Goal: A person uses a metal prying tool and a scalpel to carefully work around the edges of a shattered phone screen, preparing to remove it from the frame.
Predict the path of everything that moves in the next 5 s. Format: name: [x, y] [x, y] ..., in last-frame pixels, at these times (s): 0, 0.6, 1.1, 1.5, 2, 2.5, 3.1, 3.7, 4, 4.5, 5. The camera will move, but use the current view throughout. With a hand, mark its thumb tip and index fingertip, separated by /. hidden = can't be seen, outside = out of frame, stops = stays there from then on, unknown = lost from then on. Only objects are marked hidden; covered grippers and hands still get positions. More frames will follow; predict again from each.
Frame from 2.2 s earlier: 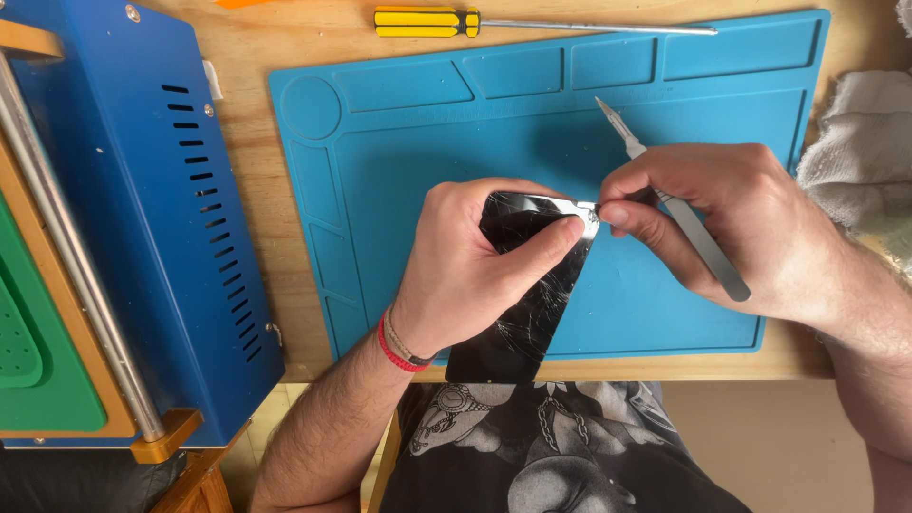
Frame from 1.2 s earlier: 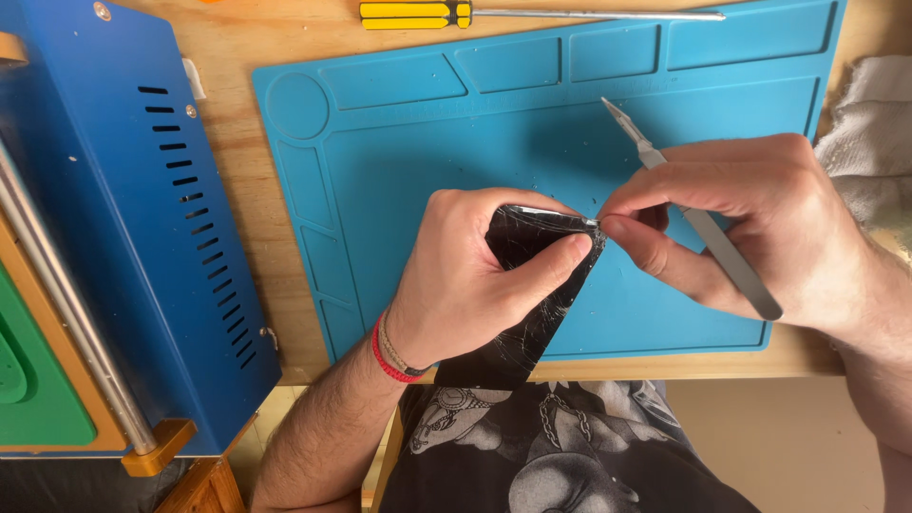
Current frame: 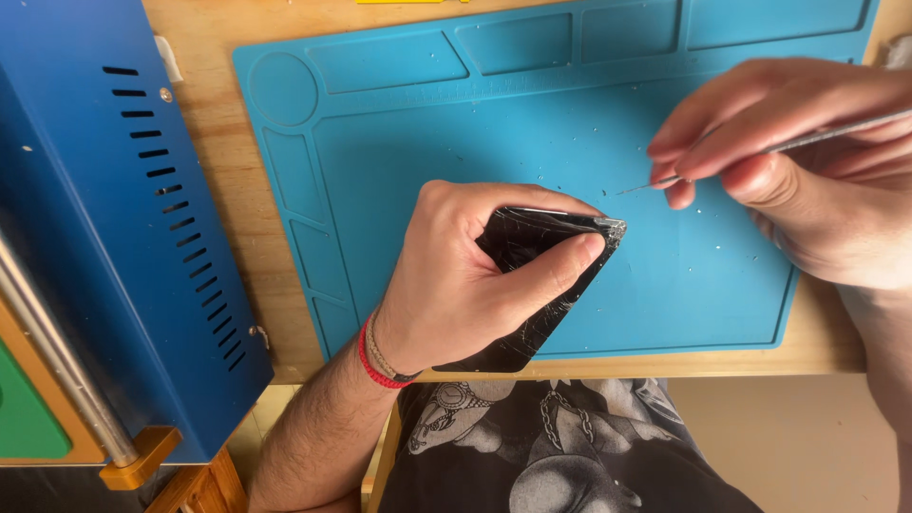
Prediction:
shattered black phone screen: [530, 291] [528, 287] [523, 286] [518, 290] [515, 294] [515, 297] stops
metal scalpel: [777, 147] [759, 149] [748, 125] [722, 131] [718, 129] [715, 135] [724, 130] [721, 132] [722, 138] [728, 135] [719, 141]
left hand: [598, 240]/[603, 232] [598, 235]/[600, 234] [592, 235]/[590, 233] [592, 240]/[585, 239] [592, 243]/[586, 239] [595, 247]/[594, 243] [592, 244]/[590, 242] [593, 246]/[590, 239] [592, 246]/[595, 243] [592, 245]/[594, 242] [593, 251]/[591, 255]
right hand: [733, 173]/[692, 165] [670, 197]/[693, 173] [662, 191]/[685, 155] [651, 196]/[677, 166] [652, 196]/[677, 167] [654, 201]/[679, 172] [652, 201]/[679, 167] [650, 204]/[682, 168] [652, 208]/[681, 176] [646, 214]/[675, 180] [647, 221]/[670, 188]

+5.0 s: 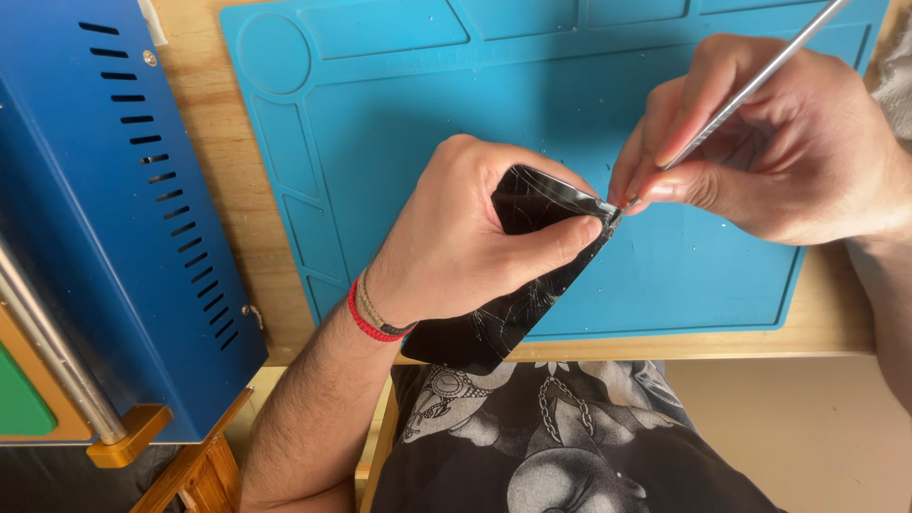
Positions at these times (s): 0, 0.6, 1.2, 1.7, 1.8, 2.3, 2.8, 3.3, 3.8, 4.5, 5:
shattered black phone screen: [513, 272] [513, 274] [513, 277] [532, 250] [525, 247] [525, 254] [523, 253] [521, 254] [532, 257] [522, 265] [520, 266]
metal scalpel: [734, 104] [742, 109] [737, 110] [866, 48] [830, 135] [734, 253] [713, 257] [783, 167] [773, 66] [744, 79] [749, 82]
left hand: [600, 220]/[597, 225] [601, 232]/[589, 242] [603, 237]/[586, 255] [587, 168]/[584, 157] [575, 155]/[582, 136] [579, 172]/[590, 150] [579, 173]/[590, 156] [585, 184]/[602, 171] [603, 198]/[615, 186] [604, 204]/[609, 205] [603, 207]/[610, 204]
right hand: [656, 191]/[681, 155] [659, 203]/[673, 171] [657, 206]/[660, 186] [753, 115]/[725, 86] [697, 148]/[682, 131] [634, 210]/[663, 196] [631, 208]/[648, 205] [732, 181]/[720, 170] [671, 160]/[702, 113] [650, 172]/[699, 124] [652, 173]/[679, 134]

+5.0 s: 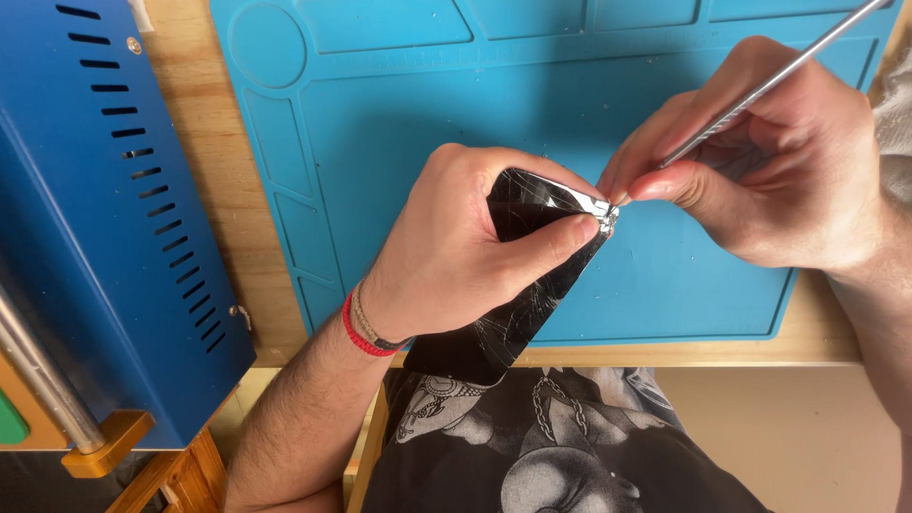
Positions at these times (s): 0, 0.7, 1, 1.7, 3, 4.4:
metal scalpel: [750, 100] [749, 99] [748, 99] [781, 82] [756, 86] [735, 102]
left hand: [599, 221]/[606, 218] [600, 223]/[609, 219] [599, 224]/[609, 224] [599, 198]/[607, 183] [604, 198]/[609, 186] [606, 227]/[618, 217]
right hand: [648, 187]/[677, 149] [656, 190]/[695, 146] [656, 194]/[691, 152] [665, 155]/[723, 127] [652, 163]/[692, 122] [656, 190]/[698, 152]

